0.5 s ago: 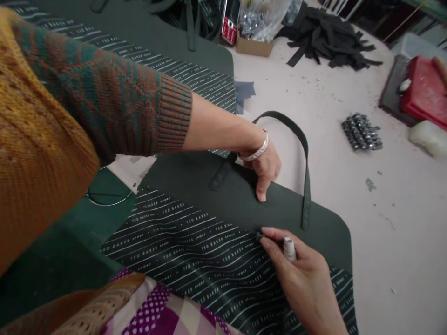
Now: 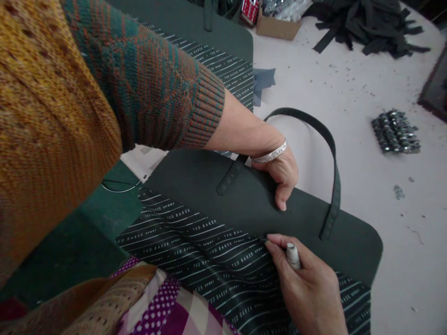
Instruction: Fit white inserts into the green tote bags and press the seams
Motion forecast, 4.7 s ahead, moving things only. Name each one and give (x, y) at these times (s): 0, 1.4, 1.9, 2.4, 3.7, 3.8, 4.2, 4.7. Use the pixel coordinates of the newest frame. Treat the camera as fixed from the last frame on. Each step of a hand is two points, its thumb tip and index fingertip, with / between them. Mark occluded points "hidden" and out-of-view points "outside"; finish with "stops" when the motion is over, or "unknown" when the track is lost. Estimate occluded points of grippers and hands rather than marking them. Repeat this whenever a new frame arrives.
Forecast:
green tote bag panel with handle: (244, 242) hidden hidden (254, 184) (246, 177) (245, 177) (255, 184) (255, 184)
white pen-shaped hand tool: (293, 256) outside outside outside (288, 195) (287, 195) (298, 195) (286, 196)
small metal washer: hidden hidden hidden (443, 211) (271, 194) (270, 194) (275, 192) (270, 193)
right hand: (271, 243)/(267, 241) (439, 222)/(425, 218) outside outside/(430, 203) (275, 193)/(282, 207) (275, 193)/(281, 207) (283, 192)/(286, 207) (276, 194)/(283, 207)

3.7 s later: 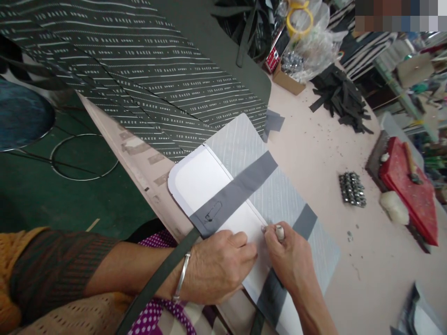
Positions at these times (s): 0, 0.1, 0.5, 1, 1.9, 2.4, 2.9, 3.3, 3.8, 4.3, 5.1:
green tote bag panel with handle: (248, 209) (248, 210) (257, 220) (257, 220) (260, 215) (262, 217) (259, 213) stops
white pen-shaped hand tool: (280, 233) (280, 232) (290, 235) (278, 234) (325, 282) (283, 243) (282, 233) (286, 234) (280, 233) (358, 281) (295, 247)
left hand: (246, 277)/(246, 263) (246, 281)/(245, 269) (168, 290)/(166, 297) (238, 231)/(239, 229) (250, 234)/(250, 233) (249, 226)/(258, 233) (247, 224)/(255, 230) (247, 225)/(253, 229) (247, 226)/(252, 228) (247, 226)/(257, 231) (251, 228)/(259, 230)
right hand: (269, 228)/(273, 243) (269, 229)/(272, 242) (278, 230)/(277, 244) (270, 229)/(274, 243) (308, 242)/(303, 247) (271, 233)/(264, 234) (270, 225)/(273, 244) (273, 227)/(276, 245) (268, 225)/(277, 247) (372, 260)/(362, 269) (332, 245)/(327, 254)

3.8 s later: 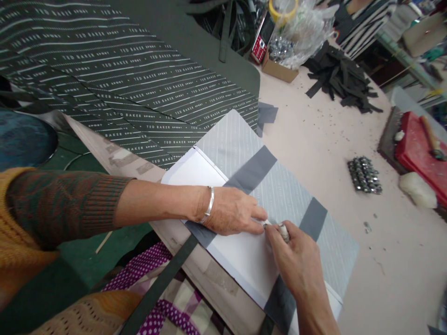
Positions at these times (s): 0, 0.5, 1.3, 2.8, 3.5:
green tote bag panel with handle: (258, 210) (258, 213) (258, 212) (257, 213) (251, 206)
white pen-shaped hand tool: (284, 233) (376, 286) (304, 246) (322, 263) (292, 234)
right hand: (270, 225)/(281, 248) (390, 259)/(379, 270) (344, 241)/(339, 252) (378, 263)/(353, 264) (278, 201)/(268, 218)

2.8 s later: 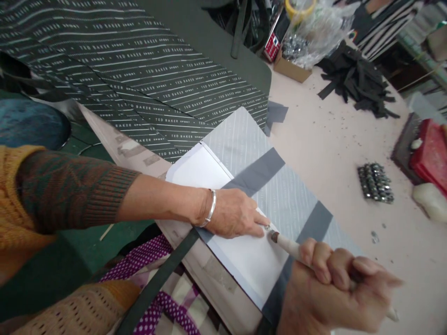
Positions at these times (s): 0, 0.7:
green tote bag panel with handle: (260, 212) (253, 205)
white pen-shaped hand tool: (325, 267) (296, 235)
right hand: (386, 272)/(358, 271) (283, 201)/(271, 217)

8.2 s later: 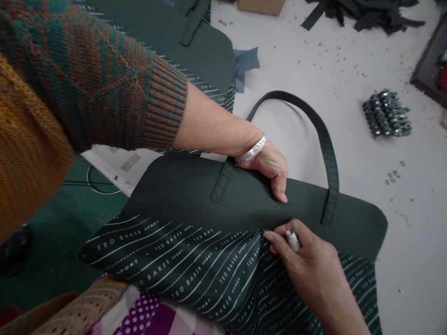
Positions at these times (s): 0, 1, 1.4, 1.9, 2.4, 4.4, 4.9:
green tote bag panel with handle: (234, 237) (236, 237) (237, 239) (238, 241) (240, 242) hidden (261, 256)
white pen-shaped hand tool: (293, 241) (284, 233) (314, 247) (311, 246) (320, 248) (332, 257) (342, 264)
small dark metal snap: (264, 233) (275, 230) (279, 230) (287, 228) (289, 227) (307, 225) (312, 231)
left hand: (284, 206)/(276, 215) (290, 203)/(282, 212) (291, 192)/(286, 203) unknown
right hand: (268, 230)/(275, 241) (268, 225)/(274, 233) (284, 234)/(286, 229) (292, 231)/(297, 222) (293, 233)/(293, 228) (316, 235)/(308, 221) (328, 248)/(319, 229)

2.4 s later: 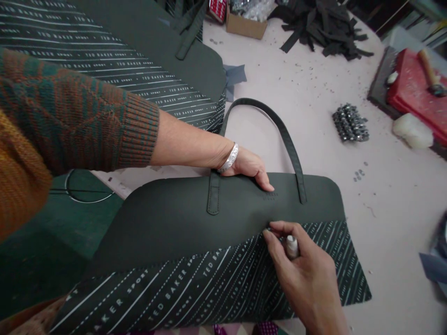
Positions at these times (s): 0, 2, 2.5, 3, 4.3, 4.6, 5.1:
green tote bag panel with handle: (223, 247) hidden (242, 258) (239, 255) (243, 256) (243, 250) (231, 251)
white pen-shaped hand tool: (292, 247) (301, 254) (310, 259) (308, 244) (288, 233) (281, 234) (286, 242)
small dark metal snap: (267, 229) (282, 227) (287, 231) (276, 232) (264, 233) (263, 234) (261, 236)
right hand: (270, 234)/(272, 230) (290, 235)/(284, 223) (300, 245)/(293, 229) (280, 235)/(277, 233) (266, 231)/(270, 237) (263, 231)/(268, 240) (265, 236)/(265, 236)

